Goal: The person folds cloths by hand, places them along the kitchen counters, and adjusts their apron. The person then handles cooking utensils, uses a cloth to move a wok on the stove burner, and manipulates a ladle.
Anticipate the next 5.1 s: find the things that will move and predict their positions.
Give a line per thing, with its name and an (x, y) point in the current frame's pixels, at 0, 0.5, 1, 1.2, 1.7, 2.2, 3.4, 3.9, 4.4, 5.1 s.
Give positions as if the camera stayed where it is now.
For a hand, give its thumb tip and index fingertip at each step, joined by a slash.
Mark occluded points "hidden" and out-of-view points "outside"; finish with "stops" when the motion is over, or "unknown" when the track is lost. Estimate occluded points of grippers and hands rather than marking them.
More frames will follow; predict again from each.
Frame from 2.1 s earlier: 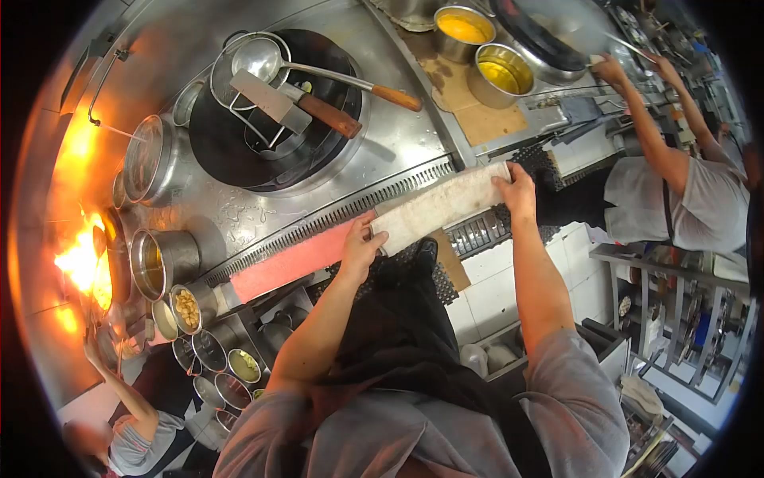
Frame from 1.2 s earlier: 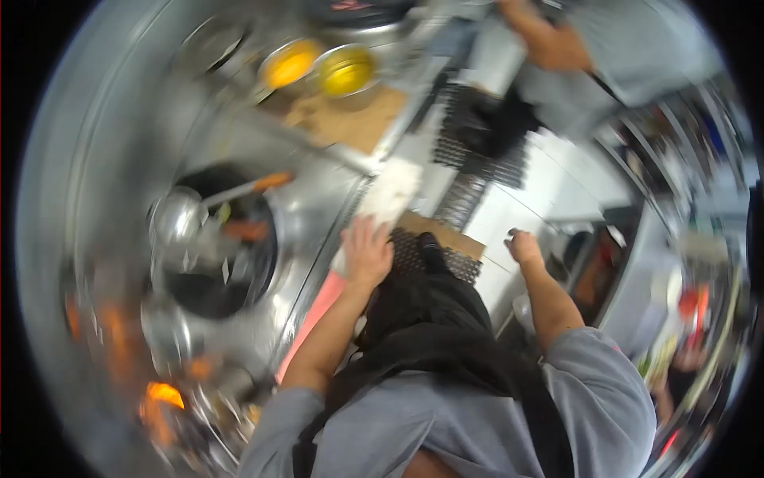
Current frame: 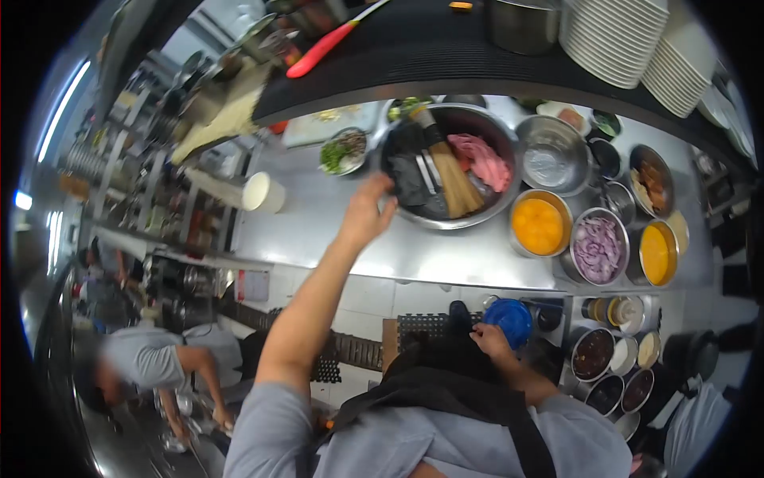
dark gray cloth: (409, 176) (398, 169) (255, 237) (281, 266) (311, 313) (331, 295) (358, 215) (260, 362) (273, 269) (249, 284)
left hand: (391, 204)/(389, 181) (352, 138)/(353, 139) (201, 149)/(211, 140) (226, 196)/(224, 192) (284, 312)/(296, 283) (308, 299)/(312, 281) (333, 287)/(337, 275) (119, 355)/(106, 351) (188, 232)/(188, 214) (192, 275)/(182, 259)
right hand: (470, 334)/(473, 329) (498, 329)/(503, 323) (297, 226)/(306, 171) (270, 229)/(268, 203) (310, 304)/(308, 288) (330, 282)/(330, 258) (290, 127)/(292, 118) (368, 21)/(330, 21) (191, 211)/(183, 186) (256, 283)/(258, 264)

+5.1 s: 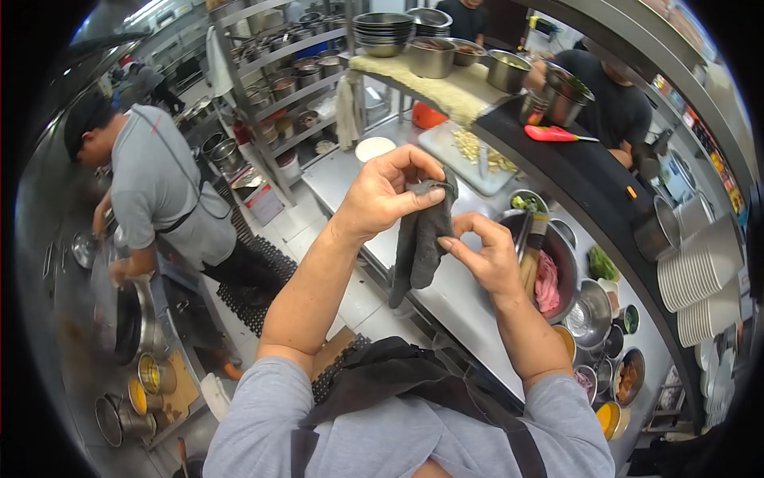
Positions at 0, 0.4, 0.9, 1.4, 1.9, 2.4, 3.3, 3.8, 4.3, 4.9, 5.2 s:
dark gray cloth: (421, 239) (304, 270) (245, 283) (252, 400) (279, 464) (279, 467) (306, 471) hidden hidden hidden hidden
pink cloth: (546, 282) (546, 282) (546, 282) (546, 282) (546, 282) (546, 282) (546, 282) (546, 282) (548, 289) (540, 366) (482, 382)
left hand: (440, 198)/(440, 176) (263, 241)/(263, 227) (215, 321)/(208, 309) (247, 430)/(239, 428) outside outside outside (516, 315)/(519, 315) (552, 281)/(558, 280) (550, 363)/(562, 356) (489, 363)/(503, 361)
right hand: (443, 247)/(456, 237) (324, 268)/(310, 244) (254, 268)/(245, 263) (227, 374)/(221, 376) (253, 453)/(251, 455) (249, 460)/(251, 461) outside (404, 463)/(407, 463) (420, 450)/(422, 450) (532, 378)/(557, 371) (485, 401)/(494, 399)

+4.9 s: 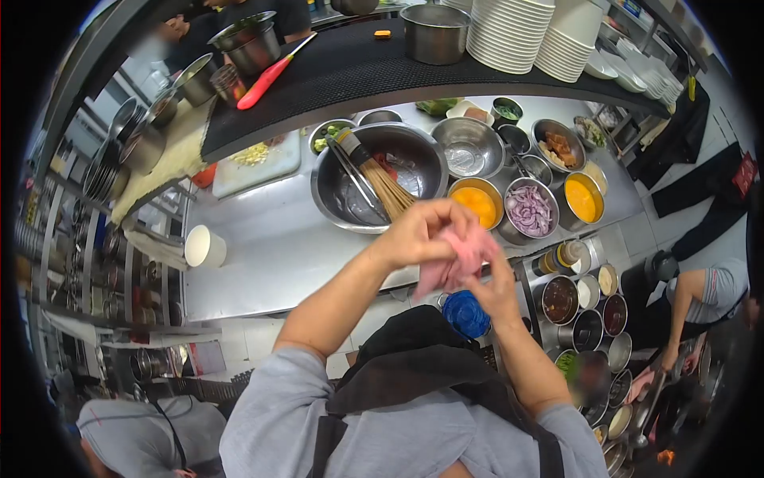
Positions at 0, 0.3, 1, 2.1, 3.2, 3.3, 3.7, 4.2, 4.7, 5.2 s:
pink cloth: (456, 257) (435, 315) (396, 311) (407, 309) (457, 366) (461, 383) (449, 342) (404, 365) (375, 310) (360, 312)
left hand: (455, 254)/(458, 235) (408, 313)/(416, 297) (376, 311)/(374, 308) (406, 311)/(406, 305) (444, 372)/(445, 373) (450, 373)/(453, 374) (466, 379)/(470, 378) (386, 348)/(387, 339) (333, 322)/(335, 313) (255, 321)/(259, 309)
right hand: (466, 268)/(480, 238) (461, 316)/(467, 304) (469, 310)/(472, 311) (457, 377)/(461, 373) (491, 373)/(495, 369) (498, 378)/(502, 372) (467, 386)/(473, 374) (426, 351)/(418, 343) (422, 292)/(411, 287) (443, 270)/(435, 262)

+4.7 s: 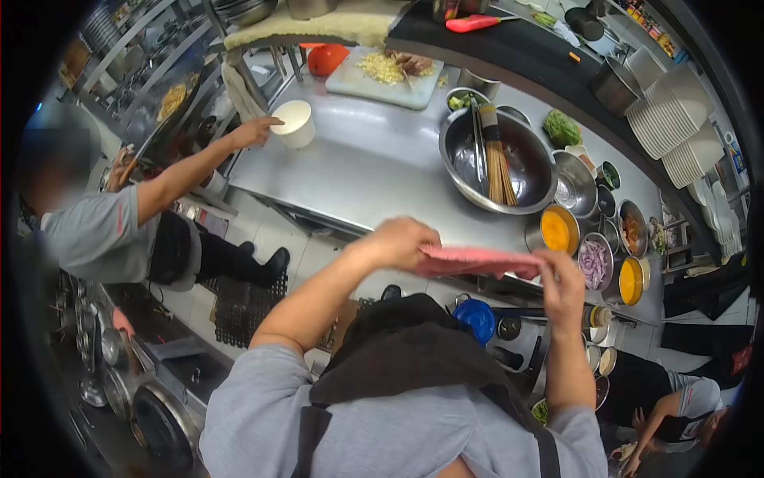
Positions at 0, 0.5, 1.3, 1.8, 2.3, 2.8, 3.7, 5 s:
pink cloth: (480, 262) (489, 252) (365, 162) (373, 183) (378, 184) (381, 178) (386, 168) outside
left hand: (427, 252)/(433, 246) (366, 207)/(375, 198) (289, 185)/(295, 181) (310, 185)/(312, 188) (338, 156)/(333, 152) (323, 188)/(325, 182) (359, 135)/(358, 128) outside
right hand: (543, 264)/(538, 255) (571, 254)/(571, 245) (455, 198)/(452, 192) (431, 203)/(431, 204) (432, 176)/(439, 172) (430, 210)/(430, 204) (424, 197)/(431, 192) outside

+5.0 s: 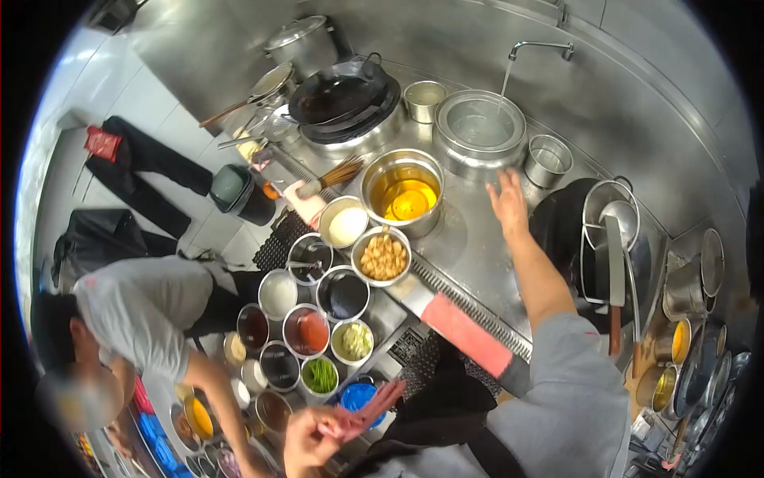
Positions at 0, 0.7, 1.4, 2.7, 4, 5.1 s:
pink cloth: (364, 412) (380, 315) (376, 341) outside (465, 343) (471, 336)
left hand: (340, 430)/(335, 426) (353, 332)/(354, 322) (364, 357)/(376, 347) outside (428, 309)/(429, 293) (456, 327)/(462, 312)
right hand: (489, 187)/(499, 171) (495, 76)/(507, 68) (464, 341)/(466, 325) outside (516, 379)/(518, 373) (500, 380)/(507, 365)

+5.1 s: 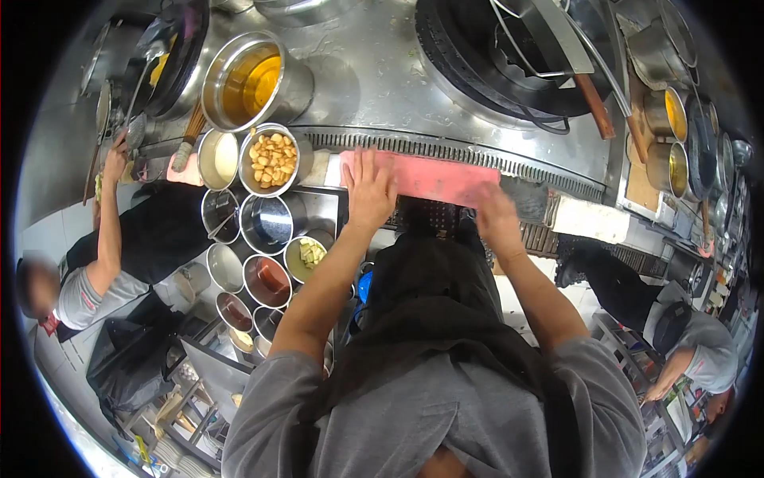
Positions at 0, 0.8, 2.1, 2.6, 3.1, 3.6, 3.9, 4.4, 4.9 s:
steel ladle with wooden handle: (604, 72) (604, 72) (587, 48) outside outside outside outside (584, 19) (604, 48)
flat metal scraper: (567, 38) (567, 38) outside (347, 27) (330, 19) (354, 5) outside (369, 42) (401, 93)
left hand: (392, 180)/(388, 159) (446, 203)/(445, 181) outside outside/(343, 17) (334, 6)/(329, 11) outside outside (333, 20)/(333, 26) (341, 84)/(345, 89)
right hand: (483, 213)/(480, 192) (539, 228)/(537, 219) (635, 123)/(636, 111) (579, 31)/(575, 20) outside outside (561, 57)/(552, 14) (626, 117)/(626, 80) (612, 112)/(614, 93)

